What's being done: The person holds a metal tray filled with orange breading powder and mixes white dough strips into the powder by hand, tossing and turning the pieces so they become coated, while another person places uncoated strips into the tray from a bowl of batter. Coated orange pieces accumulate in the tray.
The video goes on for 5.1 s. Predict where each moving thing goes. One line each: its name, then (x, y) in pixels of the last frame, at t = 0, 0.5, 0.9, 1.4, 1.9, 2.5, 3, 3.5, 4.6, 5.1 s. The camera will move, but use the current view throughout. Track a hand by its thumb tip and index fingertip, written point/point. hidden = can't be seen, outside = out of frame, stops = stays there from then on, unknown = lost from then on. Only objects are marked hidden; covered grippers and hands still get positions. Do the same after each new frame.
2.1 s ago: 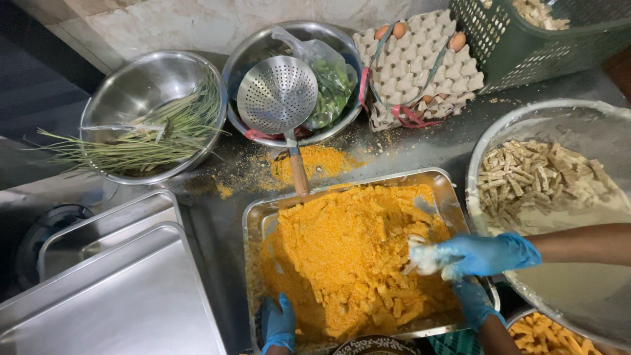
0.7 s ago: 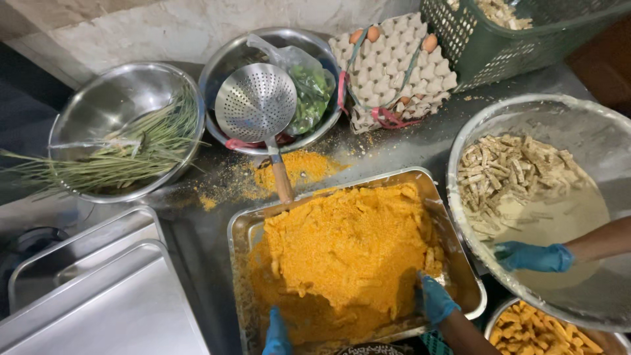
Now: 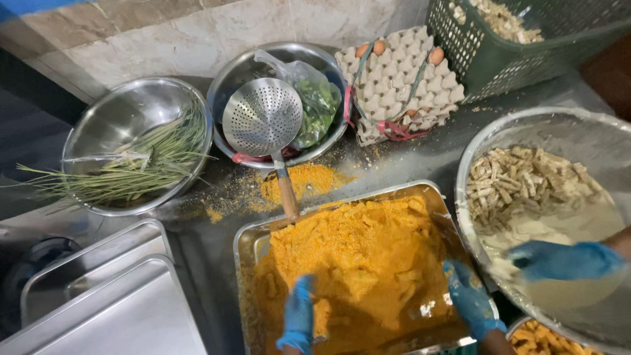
left hand: (301, 277)/(314, 272) (260, 250)/(252, 245) (271, 232)/(266, 228) (281, 251)/(293, 260) (333, 275)/(362, 271) (298, 267)/(309, 263) (276, 279)/(270, 276) (298, 275)/(295, 274) (288, 265)/(279, 256) (294, 244)/(281, 236)
right hand: (447, 269)/(435, 266) (438, 281)/(431, 276) (423, 306)/(416, 299) (401, 280)/(385, 276) (415, 278)/(394, 266) (434, 303)/(420, 290) (403, 305)/(400, 299) (392, 300)/(386, 294) (388, 334)/(383, 320) (372, 312)/(373, 296)

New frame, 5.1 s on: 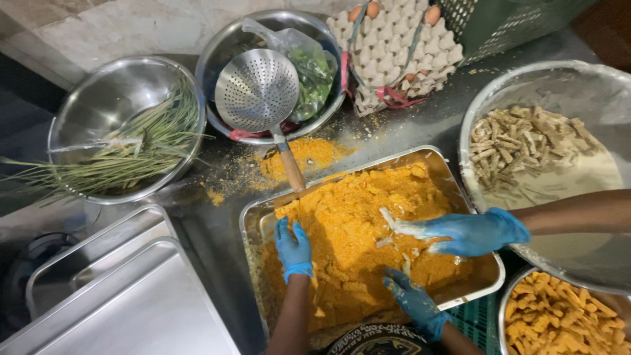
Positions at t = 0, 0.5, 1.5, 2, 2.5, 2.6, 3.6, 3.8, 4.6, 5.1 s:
left hand: (298, 221)/(285, 214) (295, 231)/(297, 242) (307, 252)/(299, 252) (325, 268)/(335, 278) (347, 268)/(329, 262) (329, 269)/(319, 265) (293, 246)/(289, 243) (297, 238)/(301, 237) (355, 219)/(361, 217) (289, 255)/(294, 258)
right hand: (380, 279)/(379, 265) (371, 278)/(371, 265) (396, 264)/(394, 251) (349, 270)/(339, 273) (423, 275)/(421, 257) (427, 283)/(428, 262) (438, 299)/(432, 289) (434, 296)/(426, 288) (441, 283)/(431, 277) (386, 299)/(382, 285)

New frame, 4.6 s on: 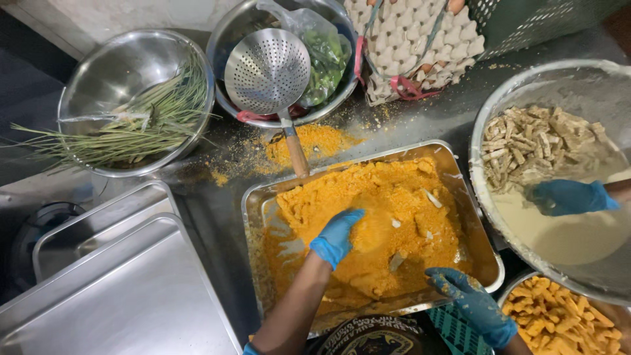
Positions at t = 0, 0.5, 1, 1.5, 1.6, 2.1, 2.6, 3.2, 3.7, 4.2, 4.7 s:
left hand: (358, 210)/(363, 208) (289, 241)/(294, 244) (317, 218)/(318, 218) (334, 214)/(340, 210) (333, 215)/(341, 211) (363, 239)/(372, 238) (295, 238)/(291, 238) (327, 223)/(335, 224) (358, 198)/(371, 201) (315, 227)/(321, 225) (315, 244)/(328, 253)
right hand: (439, 280)/(429, 273) (382, 291)/(379, 277) (352, 255)/(363, 231) (389, 263)/(381, 254) (397, 267)/(389, 260) (437, 288)/(427, 280) (439, 283)/(428, 276) (443, 266)/(431, 260) (462, 275)/(447, 267) (462, 278)/(448, 269) (458, 277)/(443, 266)

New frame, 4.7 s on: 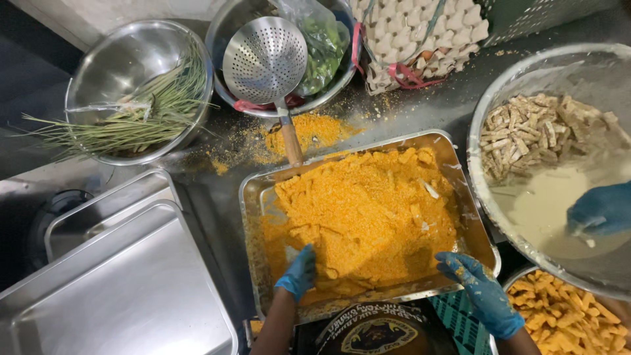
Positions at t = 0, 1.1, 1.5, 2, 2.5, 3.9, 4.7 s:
left hand: (314, 234)/(327, 243) (379, 221)/(389, 218) (296, 231)/(287, 226) (325, 242)/(325, 243) (348, 239)/(357, 234) (318, 165)/(315, 163) (276, 238)/(264, 233)
right hand: (455, 268)/(441, 257) (466, 270)/(451, 262) (464, 269)/(450, 261) (472, 268)/(458, 259) (467, 268)/(452, 261) (452, 194)/(431, 188) (439, 225)/(440, 224)

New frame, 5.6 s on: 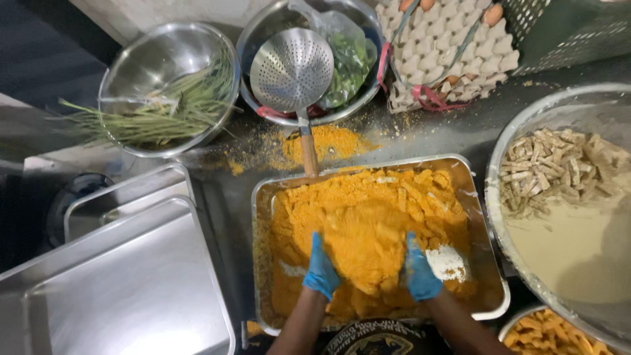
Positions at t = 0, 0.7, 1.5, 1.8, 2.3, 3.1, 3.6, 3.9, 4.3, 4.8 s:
left hand: (314, 232)/(342, 229) (284, 248)/(275, 244) (278, 204)/(276, 203) (292, 190)/(305, 196) (340, 214)/(362, 214) (310, 242)/(324, 250) (297, 220)/(307, 217) (294, 186)/(288, 179) (306, 171)/(301, 175) (317, 201)/(320, 211)
right hand: (407, 234)/(384, 224) (438, 259)/(430, 258) (467, 227)/(466, 213) (446, 207)/(431, 203) (423, 215)/(402, 213) (416, 233)/(391, 233) (433, 251)/(426, 235) (464, 237)/(469, 229) (451, 201)/(435, 209) (420, 223)/(412, 224)

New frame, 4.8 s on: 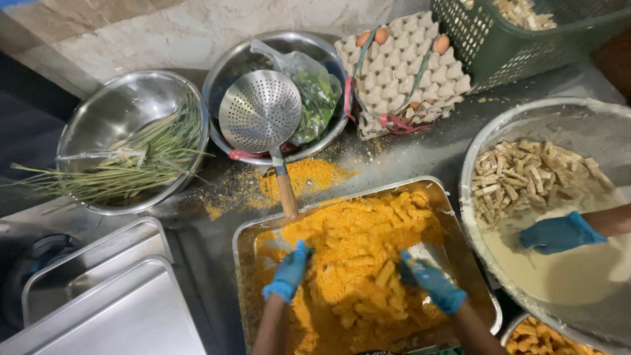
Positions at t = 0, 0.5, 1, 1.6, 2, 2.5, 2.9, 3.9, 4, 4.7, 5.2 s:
dough strips in orange breading: (355, 268) (356, 266) (356, 267) (348, 271) (365, 266) (358, 267) (353, 268) (353, 271) (355, 272) (361, 267) (368, 260)
left hand: (300, 236)/(305, 244) (291, 205)/(296, 208) (297, 234)/(299, 235) (274, 273)/(287, 279) (326, 247)/(352, 236) (273, 258)/(280, 254) (269, 233)/(267, 229) (284, 233)/(304, 239) (285, 236)/(304, 244) (293, 256)/(302, 250) (289, 213)/(302, 212)
right hand: (405, 245)/(397, 245) (425, 193)/(407, 188) (397, 246)/(390, 232) (413, 245)/(399, 250) (420, 234)/(399, 233) (460, 246)/(461, 238) (440, 233)/(430, 230) (413, 238)/(392, 238) (417, 238)/(392, 241) (439, 229)/(430, 221) (393, 184)/(396, 188)

